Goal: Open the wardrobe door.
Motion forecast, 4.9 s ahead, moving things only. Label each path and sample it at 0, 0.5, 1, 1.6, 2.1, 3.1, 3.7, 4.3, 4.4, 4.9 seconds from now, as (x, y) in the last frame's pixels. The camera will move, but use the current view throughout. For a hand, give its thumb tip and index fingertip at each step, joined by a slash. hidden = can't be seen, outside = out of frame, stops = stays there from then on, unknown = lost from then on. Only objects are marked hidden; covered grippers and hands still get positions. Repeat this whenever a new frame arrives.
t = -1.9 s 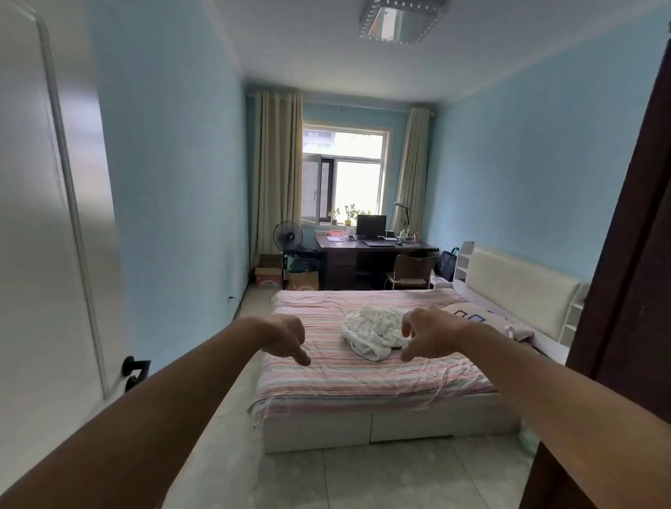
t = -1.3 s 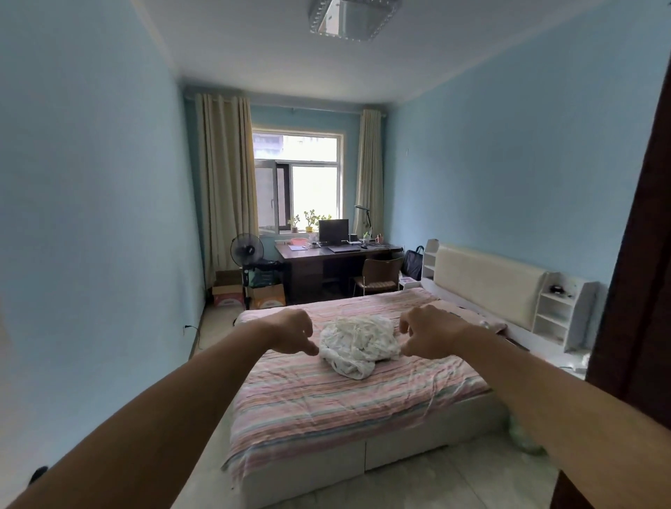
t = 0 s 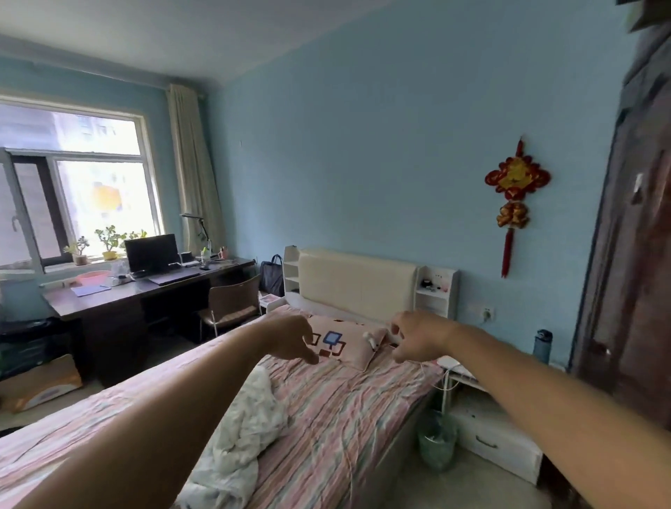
plain red-brown wardrobe door: hidden hidden hidden hidden hidden (605, 231) (611, 234) (585, 244) (575, 242) (528, 238)
left hand: (320, 358)/(311, 341) (380, 309)/(377, 300) (426, 274)/(423, 270) (480, 257)/(482, 254) (543, 263)/(547, 261) (581, 279)/(607, 281) (591, 303)/(623, 297) (578, 314)/(600, 307) (564, 311)/(582, 307) (503, 313)/(508, 307)
right hand: (390, 357)/(392, 338) (427, 307)/(430, 297) (455, 278)/(459, 270) (500, 260)/(508, 254) (556, 262)/(568, 257) (579, 267)/(606, 263) (604, 283)/(618, 275) (579, 278)/(591, 277) (566, 278)/(576, 277) (504, 272)/(516, 280)

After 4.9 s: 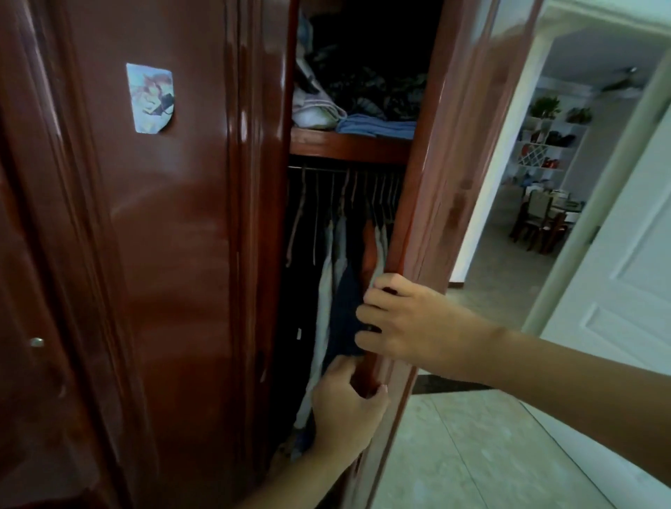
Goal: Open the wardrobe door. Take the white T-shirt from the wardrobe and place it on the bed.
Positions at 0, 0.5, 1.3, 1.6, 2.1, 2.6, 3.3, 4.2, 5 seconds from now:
plain red-brown wardrobe door: (435, 231) (533, 267) (564, 273) (492, 227) stops
red-brown wardrobe door with anime sticker: (168, 241) (168, 241) (168, 241) (168, 241) (168, 241) (161, 197) (146, 220) outside outside
left hand: (385, 384)/(378, 372) (564, 460)/(517, 394) (601, 457)/(573, 376) (450, 354)/(473, 294) (286, 268)/(323, 239) (248, 228)/(279, 206) (253, 227)/(253, 233) outside outside
right hand: (392, 329)/(367, 328) (586, 384)/(565, 384) (651, 412)/(629, 384) (520, 353)/(510, 328) (334, 295)/(343, 278) (253, 271)/(268, 255) (231, 321)/(243, 311) outside outside

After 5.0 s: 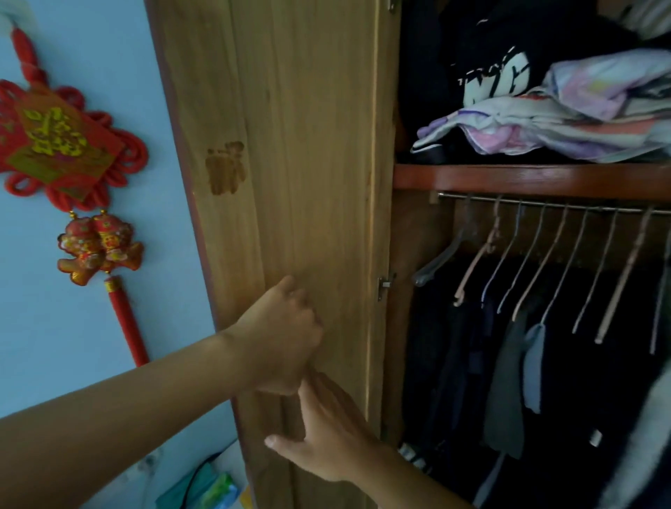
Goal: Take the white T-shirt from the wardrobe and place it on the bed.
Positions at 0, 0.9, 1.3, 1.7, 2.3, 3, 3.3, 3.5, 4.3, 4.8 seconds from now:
red-brown wardrobe door with anime sticker: (294, 231) (311, 245) (311, 245) hidden hidden hidden hidden hidden hidden hidden
left hand: (310, 363)/(296, 333) (509, 369)/(489, 333) (619, 358)/(601, 328) outside outside outside outside outside outside outside
right hand: (265, 433)/(282, 368) (552, 379)/(552, 355) outside outside outside outside outside outside outside unknown

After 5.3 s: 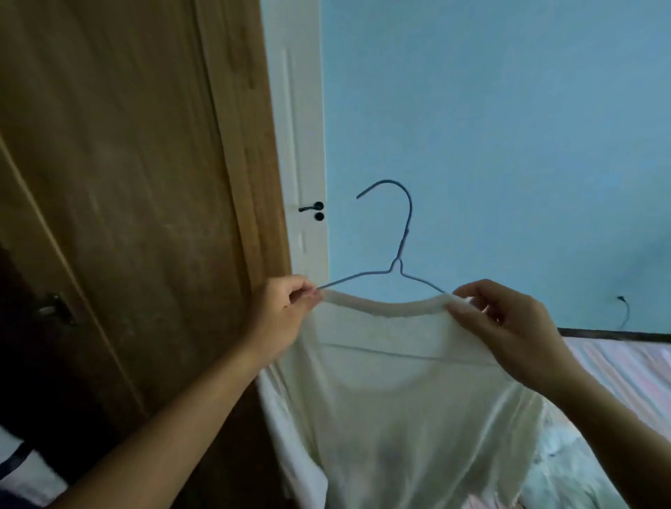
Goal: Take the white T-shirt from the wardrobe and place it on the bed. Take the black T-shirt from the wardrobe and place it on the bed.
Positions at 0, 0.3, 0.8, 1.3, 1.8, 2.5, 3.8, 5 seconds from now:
white T-shirt on a hanger: (404, 404) (427, 441) outside outside outside outside outside outside
left hand: (323, 291)/(319, 303) (392, 299)/(389, 301) (422, 359)/(410, 361) (480, 418)/(480, 418) (585, 486)/(580, 481) outside (625, 501)/(626, 485) (288, 392)/(319, 315)
right hand: (452, 303)/(456, 312) (545, 345)/(542, 357) outside outside outside outside outside (313, 363)/(322, 336)

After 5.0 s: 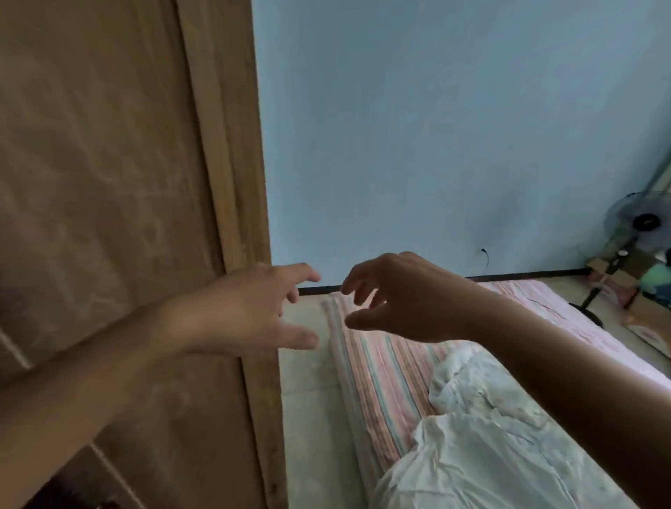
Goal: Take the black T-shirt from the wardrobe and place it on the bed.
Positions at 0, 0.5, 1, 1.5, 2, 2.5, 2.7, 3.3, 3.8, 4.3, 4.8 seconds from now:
black T-shirt on a hanger: hidden hidden outside outside outside outside outside outside outside (70, 430) (293, 397)
left hand: (328, 345)/(331, 271) (124, 356)/(102, 295) outside outside outside outside outside outside outside outside (191, 261)/(192, 274)
right hand: (341, 315)/(339, 291) (163, 309)/(147, 287) outside outside outside outside outside outside outside (95, 283)/(102, 294) (344, 255)/(359, 272)

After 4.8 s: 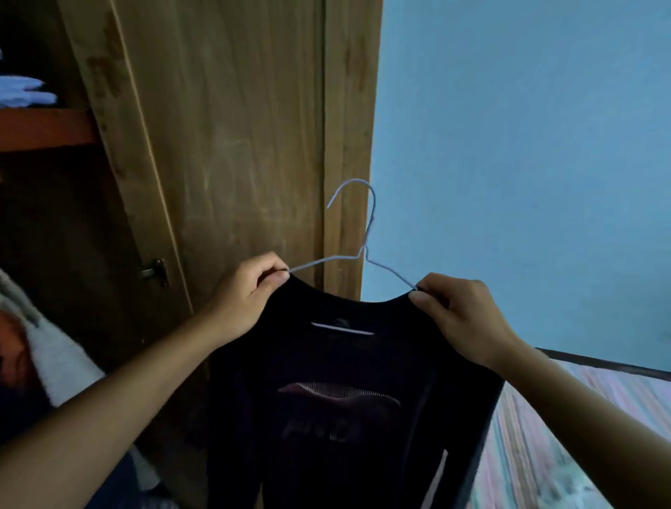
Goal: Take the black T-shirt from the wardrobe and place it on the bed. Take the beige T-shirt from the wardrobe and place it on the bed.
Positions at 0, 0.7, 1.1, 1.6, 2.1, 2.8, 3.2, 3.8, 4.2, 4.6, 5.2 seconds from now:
black T-shirt on a hanger: (341, 404) (482, 446) outside outside outside outside outside outside outside outside outside
left hand: (288, 273)/(288, 282) (487, 319)/(485, 327) (520, 361)/(506, 366) (550, 448)/(533, 451) outside outside outside outside outside (639, 504)/(643, 491) (514, 381)/(515, 357)
right hand: (411, 292)/(422, 309) (629, 377)/(625, 385) outside outside outside outside outside outside outside outside (541, 404)/(544, 383)

